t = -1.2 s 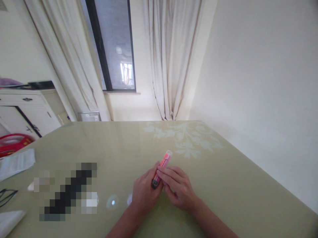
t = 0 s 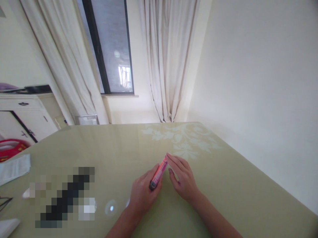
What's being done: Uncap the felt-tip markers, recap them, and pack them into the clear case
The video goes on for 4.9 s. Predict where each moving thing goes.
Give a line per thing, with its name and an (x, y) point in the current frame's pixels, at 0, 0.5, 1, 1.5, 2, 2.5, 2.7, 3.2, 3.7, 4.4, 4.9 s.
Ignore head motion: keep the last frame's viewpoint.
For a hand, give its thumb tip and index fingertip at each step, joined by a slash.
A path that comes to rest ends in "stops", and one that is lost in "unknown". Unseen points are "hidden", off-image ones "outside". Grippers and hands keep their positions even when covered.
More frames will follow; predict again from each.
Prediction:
clear plastic marker case: (159, 173) (157, 170) (168, 173) (171, 168) (205, 156) (205, 156) (205, 156) (207, 156) (191, 155) (154, 171) (162, 175)
left hand: (158, 178)/(159, 165) (157, 175)/(157, 163) (163, 188)/(165, 172) (159, 187)/(155, 162) (159, 181)/(161, 169) (161, 198)/(168, 197) (160, 198)/(167, 197) (151, 185)/(162, 174) (152, 187)/(165, 172) (157, 185)/(154, 164) (160, 187)/(162, 169)
right hand: (172, 170)/(166, 157) (170, 170)/(163, 157) (176, 159)/(174, 156) (161, 178)/(160, 166) (198, 160)/(193, 150) (149, 199)/(142, 184) (151, 196)/(143, 183) (187, 152)/(187, 146) (190, 156)/(192, 152) (162, 173)/(158, 166) (162, 181)/(159, 174)

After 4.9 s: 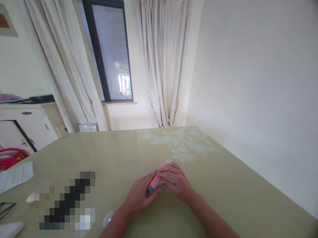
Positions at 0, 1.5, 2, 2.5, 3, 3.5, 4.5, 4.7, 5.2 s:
clear plastic marker case: (159, 177) (161, 179) (182, 185) stops
orange and navy marker pair: hidden (150, 167) (165, 185) (166, 185) (170, 180) (140, 168) (136, 177) stops
light and dark green marker pair: hidden (154, 174) (174, 188) (174, 188) (174, 188) (174, 188) (176, 186) (175, 184) (160, 175)
light blue and red marker pair: hidden (158, 179) (182, 190) (182, 190) (182, 190) (182, 190) (182, 190) (182, 190) (179, 188)
left hand: (158, 190)/(159, 172) (144, 169)/(149, 163) (169, 206)/(167, 182) (168, 209)/(165, 177) (170, 201)/(165, 174) (139, 173)/(139, 171) (171, 211)/(169, 191) (168, 207)/(166, 188) (156, 181)/(156, 173)
right hand: (159, 183)/(156, 176) (176, 161)/(173, 156) (183, 162)/(178, 161) (167, 170)/(164, 171) (172, 159)/(174, 169) (172, 162)/(172, 169) (168, 166)/(171, 168) (170, 165)/(172, 170) (165, 165)/(163, 170)

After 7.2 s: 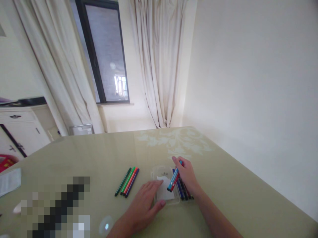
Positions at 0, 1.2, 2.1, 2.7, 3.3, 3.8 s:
light blue and red marker pair: (174, 177) hidden (119, 181) stops
dark blue and black marker pair: (181, 190) (181, 190) (183, 179) (173, 182) (159, 179) (141, 175)
right hand: (172, 157)/(176, 168) (170, 165)/(172, 171) (172, 161)/(175, 169) (169, 161)/(170, 172) (162, 165)/(161, 173) (181, 157)/(180, 168)

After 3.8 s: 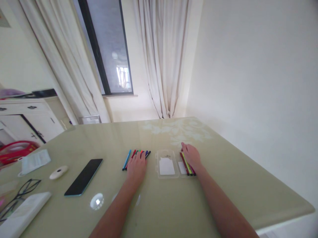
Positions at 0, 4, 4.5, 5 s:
dark blue and black marker pair: (148, 154) (143, 160) stops
yellow and brown marker pair: (186, 163) (150, 158) stops

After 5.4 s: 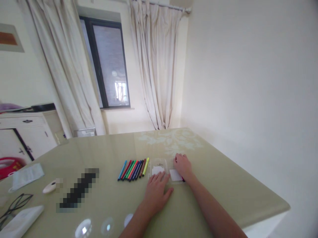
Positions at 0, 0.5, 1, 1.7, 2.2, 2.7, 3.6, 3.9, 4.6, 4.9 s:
clear plastic marker case: (167, 171) (167, 171) (167, 171) (167, 171) (175, 177) (175, 177) (172, 172) (164, 171) (166, 175) (167, 176)
yellow and brown marker pair: (145, 167) (145, 167) (145, 167) (145, 167) (145, 167) (147, 163) (143, 174) (142, 177) (145, 181) (145, 180)
pink felt-tip marker: (185, 174) (188, 178) (191, 183) (167, 166) (157, 165) (149, 165) (142, 176) (143, 178) stops
magenta felt-tip marker: (182, 174) (185, 179) (188, 184) (165, 168) hidden hidden hidden hidden hidden hidden
left hand: (171, 188)/(171, 174) (169, 190)/(172, 180) (171, 191)/(173, 181) (158, 173)/(161, 159) unknown
right hand: (176, 158)/(176, 159) (177, 163)/(178, 164) (179, 157)/(185, 166) (167, 158)/(166, 163) (174, 170)/(172, 165) (173, 169)/(172, 164) (170, 165)/(169, 160) (160, 165)/(159, 161) (160, 169)/(160, 163) (162, 169)/(161, 163)

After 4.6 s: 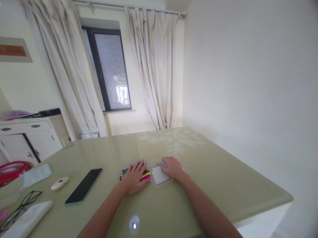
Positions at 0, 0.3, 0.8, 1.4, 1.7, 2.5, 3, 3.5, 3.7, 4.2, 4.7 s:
yellow and brown marker pair: (146, 175) (146, 174) (145, 175) (145, 169) (145, 170) (136, 178) stops
pink felt-tip marker: (146, 178) (146, 177) (144, 178) (147, 173) (146, 174) (151, 167) (156, 169) (157, 166) (158, 168) (156, 172) (156, 172)
left hand: (150, 179)/(147, 164) (151, 178)/(147, 162) (149, 177)/(139, 164) (149, 171)/(139, 160) (148, 173)/(146, 172) (151, 168)/(151, 168) (156, 172)/(157, 170) (155, 171)/(155, 169) (156, 171)/(157, 169) (156, 172)/(157, 173) (156, 172)/(157, 173)
right hand: (162, 166)/(161, 160) (163, 166)/(162, 161) (162, 166)/(161, 162) (169, 165)/(169, 161) (169, 166)/(168, 162) (169, 167)/(168, 161) (158, 164)/(157, 168) (162, 159)/(163, 159) (160, 163)/(161, 164) (157, 168)/(158, 170) (157, 167)/(158, 170)

